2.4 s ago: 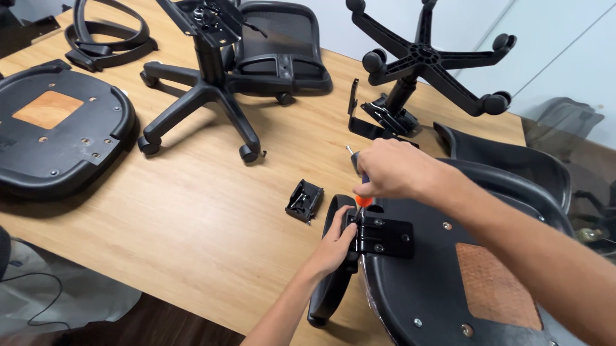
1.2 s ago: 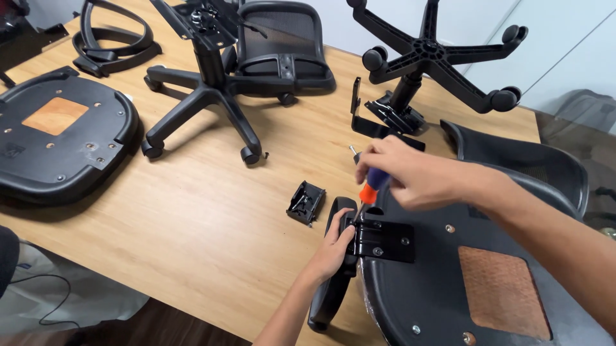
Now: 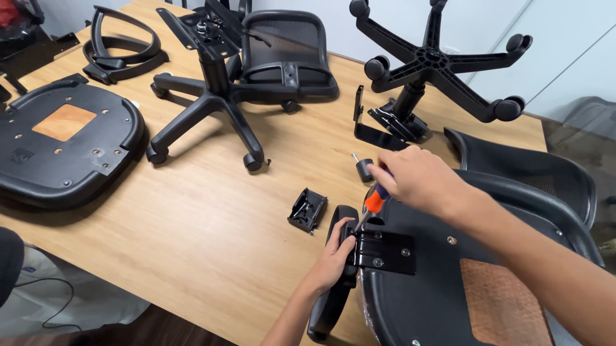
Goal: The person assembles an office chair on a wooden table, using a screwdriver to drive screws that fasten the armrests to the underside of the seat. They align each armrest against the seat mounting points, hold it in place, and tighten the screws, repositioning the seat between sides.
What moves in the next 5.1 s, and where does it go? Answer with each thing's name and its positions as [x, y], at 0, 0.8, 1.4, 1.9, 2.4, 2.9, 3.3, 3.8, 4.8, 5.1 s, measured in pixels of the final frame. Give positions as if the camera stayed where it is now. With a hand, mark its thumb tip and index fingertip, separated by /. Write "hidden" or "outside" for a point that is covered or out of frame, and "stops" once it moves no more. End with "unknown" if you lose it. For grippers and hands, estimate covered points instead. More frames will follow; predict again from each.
orange and blue screwdriver: [375, 200] [376, 202] [371, 202] [374, 203] [378, 201] [414, 188] [446, 187] [469, 193] [418, 215] [390, 239]
black loop armrest: [333, 281] [335, 282] [335, 281] [336, 282] [335, 282] [337, 285] [343, 288] [349, 289] [337, 287] [337, 287]
left hand: [353, 238]/[355, 220] [354, 238]/[356, 221] [355, 239]/[357, 221] [355, 239]/[358, 222] [355, 240]/[358, 223] [357, 244]/[360, 234] [379, 231]/[369, 222] [405, 230]/[403, 209] [349, 267]/[335, 241] [347, 258]/[341, 240]
right hand: [373, 173]/[384, 172] [371, 184]/[382, 174] [370, 190]/[372, 179] [390, 197]/[369, 185] [381, 189]/[377, 180] [430, 168]/[424, 163] [470, 167]/[463, 166] [493, 175]/[487, 176] [445, 211]/[441, 195] [403, 234]/[400, 210]

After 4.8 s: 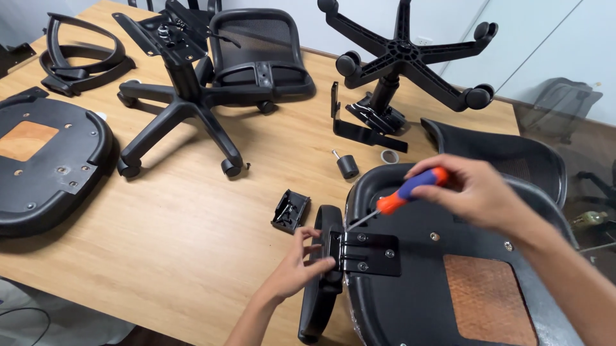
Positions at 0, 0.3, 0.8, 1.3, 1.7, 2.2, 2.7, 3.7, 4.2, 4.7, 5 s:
orange and blue screwdriver: [392, 202] [365, 228] [358, 234] [356, 234] [354, 235] [353, 239] [346, 245] [344, 246] [345, 237] [348, 233] [345, 229]
left hand: [331, 260]/[317, 235] [329, 251]/[323, 234] [330, 250]/[326, 227] [331, 250]/[327, 227] [331, 250]/[328, 227] [333, 249]/[330, 227] [335, 249]/[333, 227] [329, 244]/[329, 227] stops
right hand: [417, 196]/[413, 181] [377, 222]/[373, 199] [368, 230]/[365, 203] [355, 219]/[369, 203] [349, 220]/[367, 208] [347, 227]/[370, 215] [329, 226]/[347, 211] [361, 255]/[348, 244] [377, 235]/[348, 226] [349, 227]/[350, 215] [352, 232]/[345, 210]

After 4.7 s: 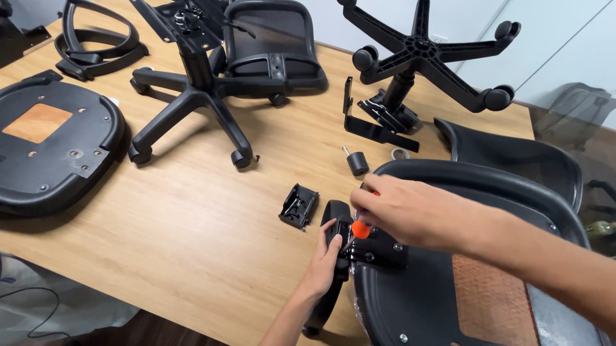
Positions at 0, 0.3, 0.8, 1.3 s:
right hand: [362, 223]/[363, 211] [366, 228]/[359, 205] [366, 233]/[348, 215] [375, 233]/[351, 210]

